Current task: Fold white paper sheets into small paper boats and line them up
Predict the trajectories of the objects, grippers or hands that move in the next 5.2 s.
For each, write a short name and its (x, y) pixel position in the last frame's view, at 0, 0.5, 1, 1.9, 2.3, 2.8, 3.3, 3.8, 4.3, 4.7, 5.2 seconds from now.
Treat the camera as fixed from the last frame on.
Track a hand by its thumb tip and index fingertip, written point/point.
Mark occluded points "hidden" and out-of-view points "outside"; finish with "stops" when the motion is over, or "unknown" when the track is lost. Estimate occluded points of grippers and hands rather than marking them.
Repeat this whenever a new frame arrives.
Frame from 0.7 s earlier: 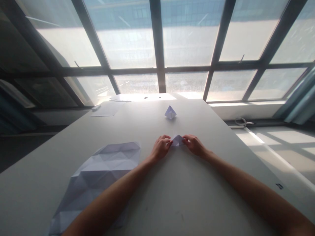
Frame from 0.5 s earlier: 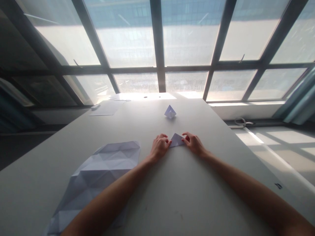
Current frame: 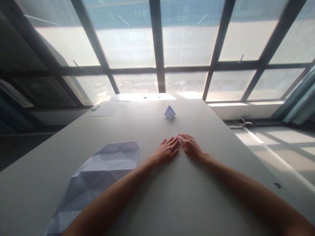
left hand: (179, 151)/(182, 140) (177, 151)/(175, 139) (174, 147)/(168, 137) (179, 152)/(179, 140) (177, 150)/(175, 139) (178, 151)/(174, 138) (178, 151)/(174, 139) (177, 151)/(175, 139) (175, 147)/(177, 141) (175, 148)/(176, 139) unknown
right hand: (182, 143)/(176, 137) (180, 148)/(182, 137) (181, 146)/(187, 136) (183, 142)/(182, 137) (181, 145)/(181, 145) (181, 150)/(178, 150) (181, 149)/(177, 149) (180, 147)/(177, 144) (180, 147)/(176, 143) (181, 145)/(178, 140) (182, 144)/(181, 142)

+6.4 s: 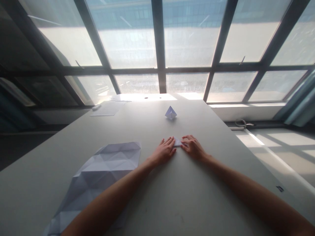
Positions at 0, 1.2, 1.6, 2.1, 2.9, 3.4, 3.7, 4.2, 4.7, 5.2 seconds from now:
right hand: (182, 145)/(180, 144) (179, 150)/(174, 140) (181, 148)/(176, 143) (179, 149)/(176, 144) (183, 141)/(182, 135) (181, 144)/(175, 141) (179, 150)/(174, 145) (180, 143)/(180, 133) (178, 146)/(177, 139) (180, 143)/(178, 139)

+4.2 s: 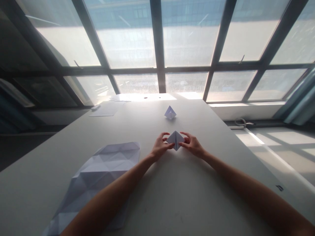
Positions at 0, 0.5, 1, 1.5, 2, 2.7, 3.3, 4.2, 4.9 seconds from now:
white folded paper boat: (176, 140) (177, 142) (177, 141) (176, 144) (177, 149) (177, 152) (178, 153) (176, 147) (174, 136)
left hand: (176, 143)/(171, 135) (179, 147)/(177, 147) (179, 147)/(177, 146) (179, 147)/(178, 147) (180, 147)/(177, 151) (181, 145)/(175, 153) (180, 143)/(178, 152) (174, 137)/(176, 144) (160, 131)/(161, 133)
right hand: (179, 143)/(179, 132) (178, 146)/(177, 139) (179, 142)/(178, 139) (177, 145)/(176, 141) (177, 143)/(179, 148) (178, 143)/(181, 148) (178, 142)/(181, 149) (181, 138)/(183, 145) (188, 132)/(187, 134)

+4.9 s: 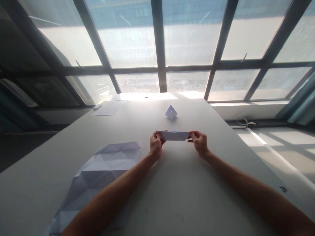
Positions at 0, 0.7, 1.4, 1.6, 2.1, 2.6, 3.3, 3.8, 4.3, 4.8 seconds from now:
white folded paper boat: (175, 136) (169, 137) (176, 145) (176, 147) (178, 152) (179, 148) (176, 142) (173, 139) (174, 141) (175, 144)
left hand: (161, 130)/(162, 133) (168, 134)/(165, 131) (177, 142)/(178, 140) (175, 140)/(176, 139) (173, 137)/(174, 137) (166, 133)/(171, 133) (177, 142)/(178, 143) (176, 142)/(177, 141) (177, 142)/(178, 142) (171, 137)/(173, 137)
right hand: (189, 131)/(188, 134) (181, 141)/(181, 143) (178, 145)/(183, 151) (177, 147)/(183, 152) (179, 148)/(185, 153) (179, 146)/(184, 152) (177, 144)/(181, 151) (176, 148)/(179, 151) (177, 146)/(178, 152) (176, 149)/(181, 154)

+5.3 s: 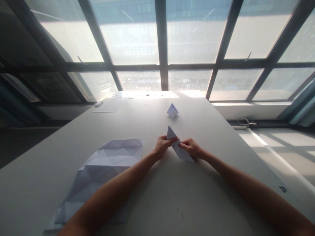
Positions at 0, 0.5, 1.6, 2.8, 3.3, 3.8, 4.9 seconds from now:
left hand: (177, 139)/(177, 140) (178, 140)/(180, 140) (179, 139)/(180, 140) (182, 142)/(180, 141) (177, 141)/(178, 135) (175, 142)/(177, 135) (178, 145)/(184, 141)
right hand: (178, 144)/(185, 150) (180, 141)/(182, 148) (181, 141)/(182, 148) (180, 139)/(183, 147) (180, 141)/(180, 144) (184, 144)/(181, 143) (184, 143)/(181, 141)

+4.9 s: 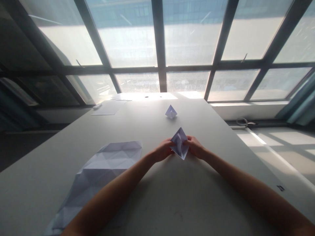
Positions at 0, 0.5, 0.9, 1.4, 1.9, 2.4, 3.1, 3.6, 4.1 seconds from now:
left hand: (177, 146)/(182, 142) (174, 146)/(178, 142) (176, 146)/(178, 143) (173, 143)/(173, 139) (167, 136)/(169, 135) (172, 141)/(172, 139) (173, 143)/(174, 142) (173, 146)/(174, 140) (173, 147)/(173, 139)
right hand: (183, 144)/(180, 142) (184, 145)/(180, 141) (183, 144)/(181, 141) (184, 142)/(183, 137) (187, 134)/(189, 139) (181, 141)/(185, 145) (185, 135)/(187, 134) (184, 146)/(183, 141) (185, 147)/(184, 141)

